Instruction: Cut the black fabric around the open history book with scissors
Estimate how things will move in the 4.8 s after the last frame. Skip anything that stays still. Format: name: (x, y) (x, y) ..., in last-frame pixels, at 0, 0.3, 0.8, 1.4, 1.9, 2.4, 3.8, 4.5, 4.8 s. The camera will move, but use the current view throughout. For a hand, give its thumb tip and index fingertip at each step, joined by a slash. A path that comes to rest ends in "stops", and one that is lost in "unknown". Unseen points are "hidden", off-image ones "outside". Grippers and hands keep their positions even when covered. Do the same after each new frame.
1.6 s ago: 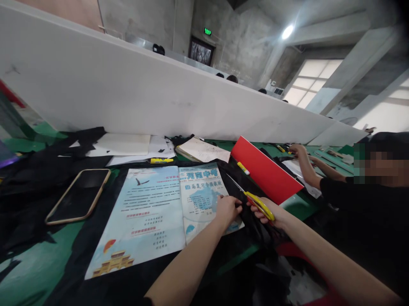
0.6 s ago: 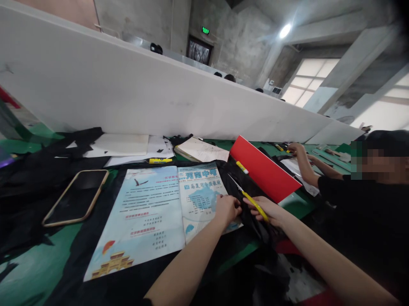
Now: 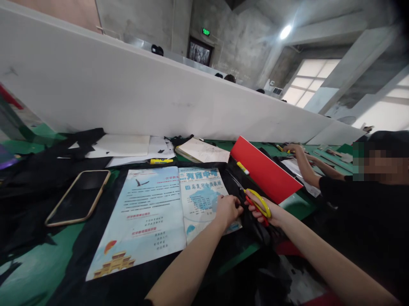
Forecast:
scissors with yellow and red handles: (252, 200) (255, 202) (252, 200) (252, 197) (249, 196) (247, 196) (243, 190) (243, 191) (250, 194)
left hand: (240, 207)/(240, 206) (240, 204)/(239, 205) (237, 199)/(236, 204) (237, 200)/(236, 206) (242, 204)/(239, 209) stops

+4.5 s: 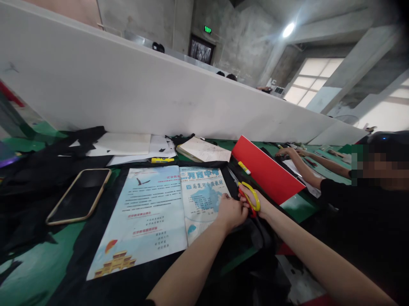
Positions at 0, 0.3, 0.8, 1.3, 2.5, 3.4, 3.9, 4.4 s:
scissors with yellow and red handles: (245, 191) (252, 194) (281, 190) (286, 187) (253, 194) (247, 183) (245, 183) hidden
left hand: (246, 207)/(242, 210) (245, 207)/(240, 211) (245, 206)/(240, 212) (248, 204)/(242, 202) (256, 222)/(256, 206) (250, 207)/(247, 210) (250, 209)/(247, 213) (249, 207)/(246, 209)
right hand: (238, 185)/(236, 192) (246, 188)/(248, 198) (276, 192)/(274, 187) (278, 189)/(281, 185) (246, 189)/(251, 199) (243, 176)/(243, 188) (241, 175)/(244, 186) unknown

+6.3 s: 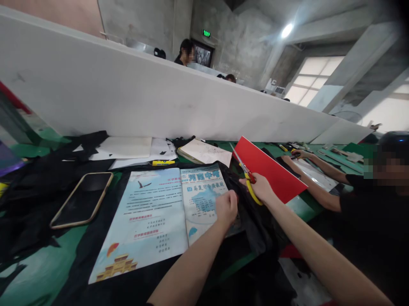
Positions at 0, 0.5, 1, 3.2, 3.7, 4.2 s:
scissors with yellow and red handles: (247, 174) (242, 171) (245, 199) (250, 182) (253, 185) (257, 185)
left hand: (233, 192)/(237, 204) (223, 185)/(227, 192) (215, 185)/(218, 189) (221, 185)/(224, 189) (231, 192)/(234, 191) (236, 197)/(241, 196)
right hand: (241, 181)/(248, 181) (234, 175)/(240, 176) (239, 193)/(240, 203) (244, 174)/(245, 187) (247, 178)/(247, 189) (255, 177)/(249, 187)

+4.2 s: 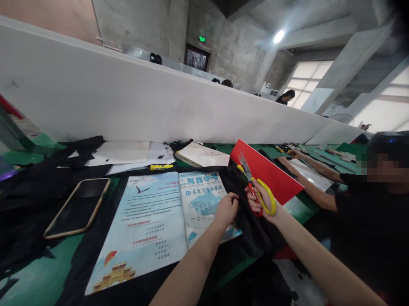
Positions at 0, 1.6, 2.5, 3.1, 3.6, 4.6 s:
scissors with yellow and red handles: (254, 187) (263, 176) (251, 184) (247, 179) (255, 197) (251, 188)
right hand: (253, 180)/(247, 190) (265, 181)/(268, 177) (246, 185)/(246, 183) (244, 185)/(245, 182) (246, 197)/(245, 196) (247, 184)/(248, 191)

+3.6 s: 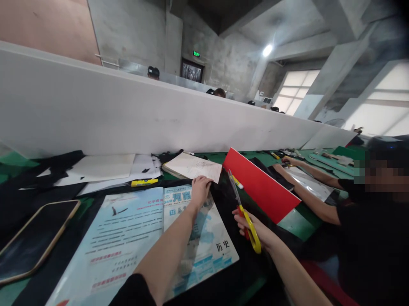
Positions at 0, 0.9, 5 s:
scissors with yellow and red handles: (245, 217) (241, 204) (229, 205)
right hand: (234, 217)/(235, 215) (237, 199)/(239, 208) (227, 199)/(224, 206)

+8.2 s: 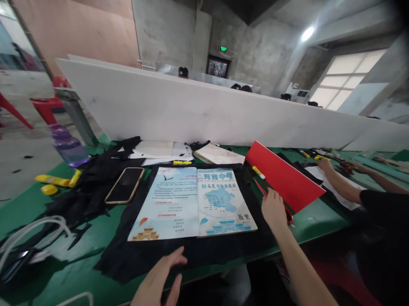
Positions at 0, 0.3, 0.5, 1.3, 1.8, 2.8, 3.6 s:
large black fabric sheet: (249, 194) (244, 183) (241, 187) (244, 193) stops
open light-blue history book: (197, 201) (197, 200) (198, 202) (197, 211) (198, 206) (199, 212) (199, 212)
right hand: (263, 198)/(266, 191) (225, 200)/(237, 189) (224, 202)/(234, 190) (209, 192)/(204, 190) (206, 172)/(203, 167) (211, 171)/(210, 168) (203, 172)/(202, 170)

